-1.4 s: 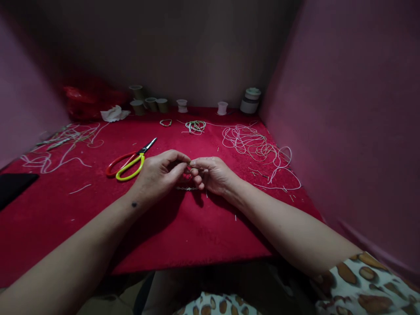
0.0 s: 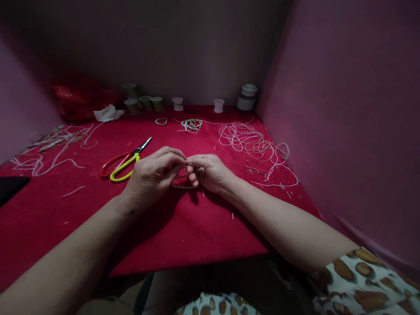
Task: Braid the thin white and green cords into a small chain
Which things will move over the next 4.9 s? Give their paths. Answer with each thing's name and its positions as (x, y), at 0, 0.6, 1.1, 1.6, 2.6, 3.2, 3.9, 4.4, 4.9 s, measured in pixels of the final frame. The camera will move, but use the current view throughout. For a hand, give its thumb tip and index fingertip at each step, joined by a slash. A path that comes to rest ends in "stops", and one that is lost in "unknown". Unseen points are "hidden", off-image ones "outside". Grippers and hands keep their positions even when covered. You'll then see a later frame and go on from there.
left hand: (184, 164)/(188, 169) (183, 164)/(186, 169) (183, 165)/(187, 169) (184, 166)/(188, 170) (180, 161)/(174, 151) (178, 159)/(173, 152) (182, 163)/(180, 163) (180, 168)/(182, 171) (182, 166)/(184, 167)

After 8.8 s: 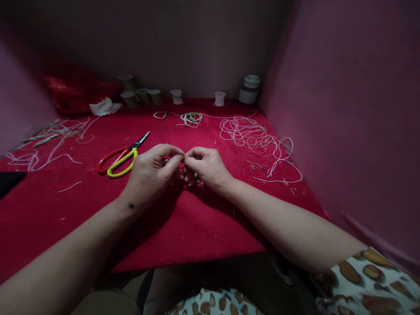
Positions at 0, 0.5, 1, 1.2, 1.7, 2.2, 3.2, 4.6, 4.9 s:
left hand: (184, 157)/(185, 158) (184, 157)/(180, 160) (183, 159)/(179, 163) (179, 155)/(177, 153) (182, 160)/(180, 160) (181, 159)/(181, 161) (180, 157)/(184, 159) (177, 155)/(178, 150) (180, 158)/(181, 154)

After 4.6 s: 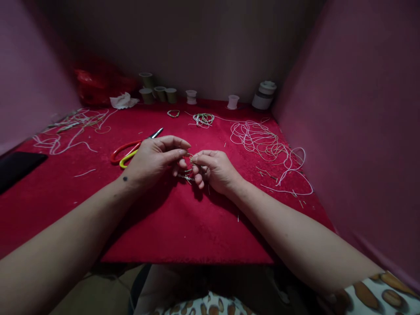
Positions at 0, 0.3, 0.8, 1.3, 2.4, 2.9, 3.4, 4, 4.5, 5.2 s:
left hand: (188, 153)/(189, 149) (190, 156)/(191, 152) (193, 158)/(190, 156) (190, 157)/(191, 159) (188, 156)/(191, 159) (193, 157)/(194, 157) (193, 156)/(192, 156) (193, 158)/(191, 161) (193, 157)/(190, 157) (193, 156)/(195, 162)

